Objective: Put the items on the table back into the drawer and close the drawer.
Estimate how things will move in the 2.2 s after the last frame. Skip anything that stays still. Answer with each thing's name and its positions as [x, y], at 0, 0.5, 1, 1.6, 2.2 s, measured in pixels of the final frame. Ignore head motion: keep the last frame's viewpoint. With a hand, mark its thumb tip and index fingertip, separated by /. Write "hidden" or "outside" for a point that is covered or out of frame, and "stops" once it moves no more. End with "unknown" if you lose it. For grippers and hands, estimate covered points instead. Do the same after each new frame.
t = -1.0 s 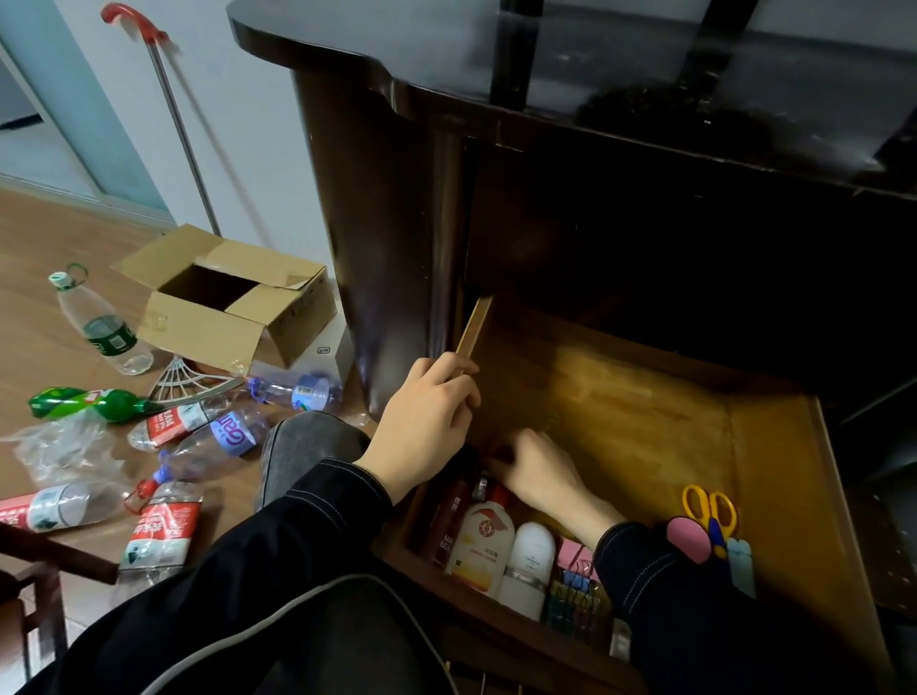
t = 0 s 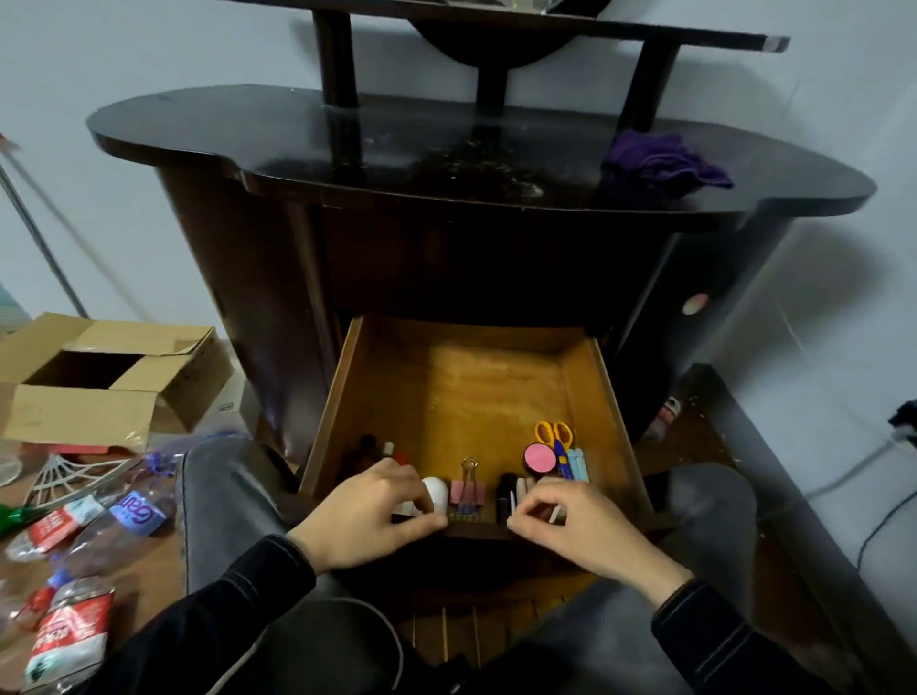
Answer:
wooden drawer with dark front: [470, 430] [476, 433] [475, 400] [473, 360] [473, 365]
left hand: [447, 516]/[432, 511] [453, 537]/[430, 517] [454, 452]/[430, 446] [448, 383]/[437, 352] [431, 398]/[419, 356]
right hand: [508, 520]/[515, 523] [517, 538]/[519, 526] [510, 456]/[515, 441] [508, 381]/[517, 354] [512, 401]/[523, 365]

